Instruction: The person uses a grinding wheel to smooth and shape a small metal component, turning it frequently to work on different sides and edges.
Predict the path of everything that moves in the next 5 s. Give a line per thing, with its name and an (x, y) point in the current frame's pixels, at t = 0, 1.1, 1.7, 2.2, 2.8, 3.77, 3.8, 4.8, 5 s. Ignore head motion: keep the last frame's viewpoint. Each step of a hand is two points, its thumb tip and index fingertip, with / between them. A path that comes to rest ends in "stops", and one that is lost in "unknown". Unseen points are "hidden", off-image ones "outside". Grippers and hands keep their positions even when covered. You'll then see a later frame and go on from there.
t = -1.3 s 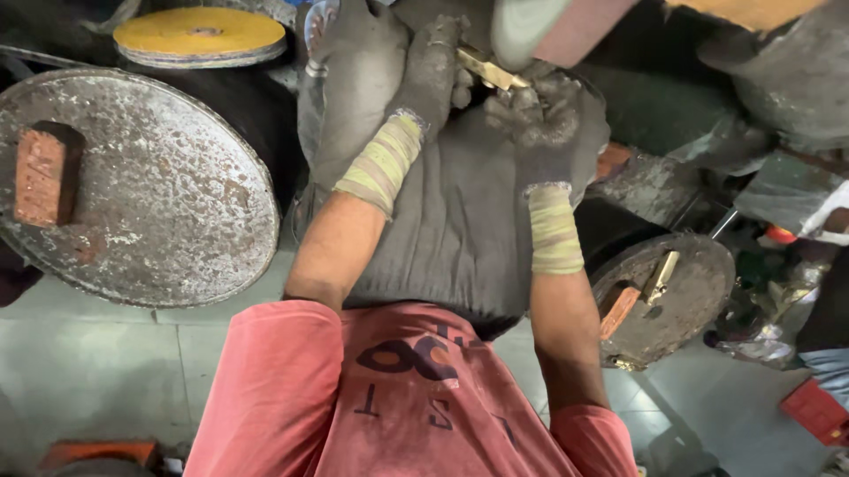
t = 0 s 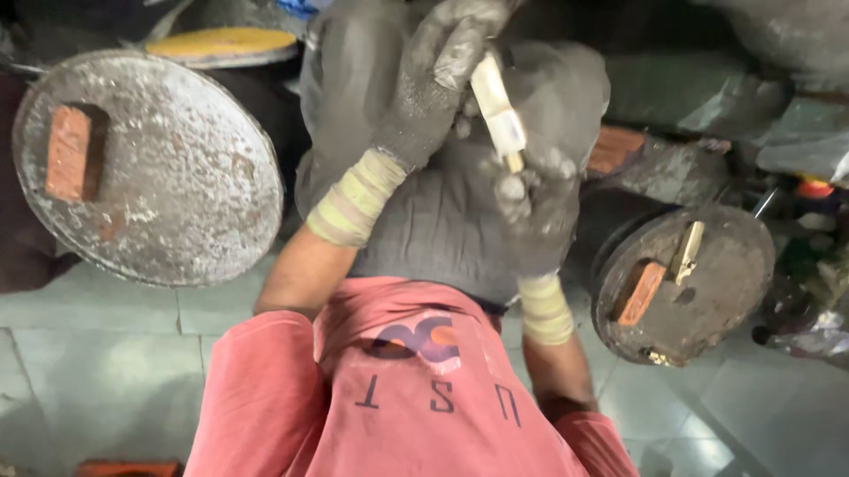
small brass component: (497, 110) (473, 183) (492, 46) (493, 61) (488, 53) (533, 204) (533, 199) (495, 51) (494, 50)
left hand: (471, 38)/(479, 17) (374, 92)/(459, 95) (449, 6)/outside (450, 22)/outside (451, 15)/outside (523, 135)/(547, 96) (516, 134)/(541, 92) (456, 11)/outside (455, 10)/outside
right hand: (499, 170)/(531, 149) (503, 207)/(486, 172) (567, 31)/(528, 39) (542, 63)/(539, 58) (543, 37)/(516, 39) (532, 253)/(557, 210) (534, 250)/(559, 205) (552, 30)/(534, 39) (570, 36)/(525, 38)

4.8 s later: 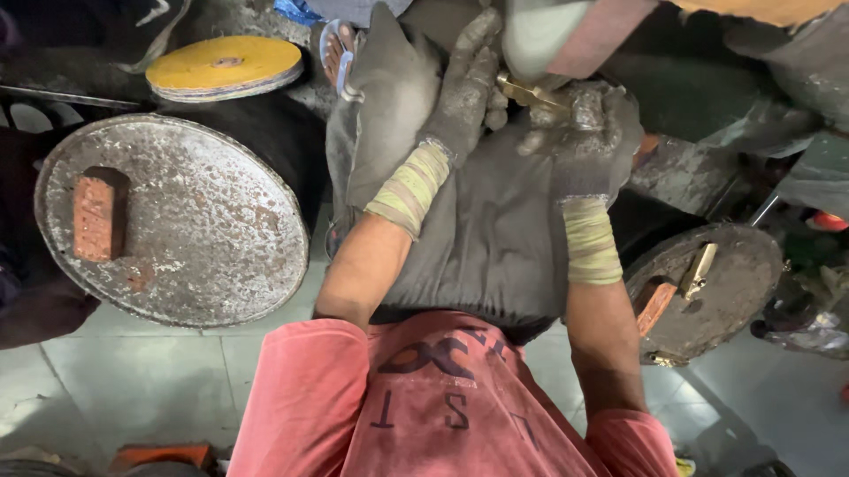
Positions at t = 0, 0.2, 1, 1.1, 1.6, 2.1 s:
small brass component: (533, 97) (533, 98) (567, 304) (576, 318) (585, 301) (523, 98)
left hand: (494, 51)/(495, 15) (492, 51)/(495, 19) (588, 260)/(624, 219) (603, 275)/(638, 238) (593, 261)/(619, 212) (488, 55)/(480, 10)
right hand: (599, 87)/(576, 87) (619, 97)/(568, 90) (543, 335)/(573, 283) (548, 344)/(590, 298) (580, 337)/(603, 284) (567, 102)/(543, 91)

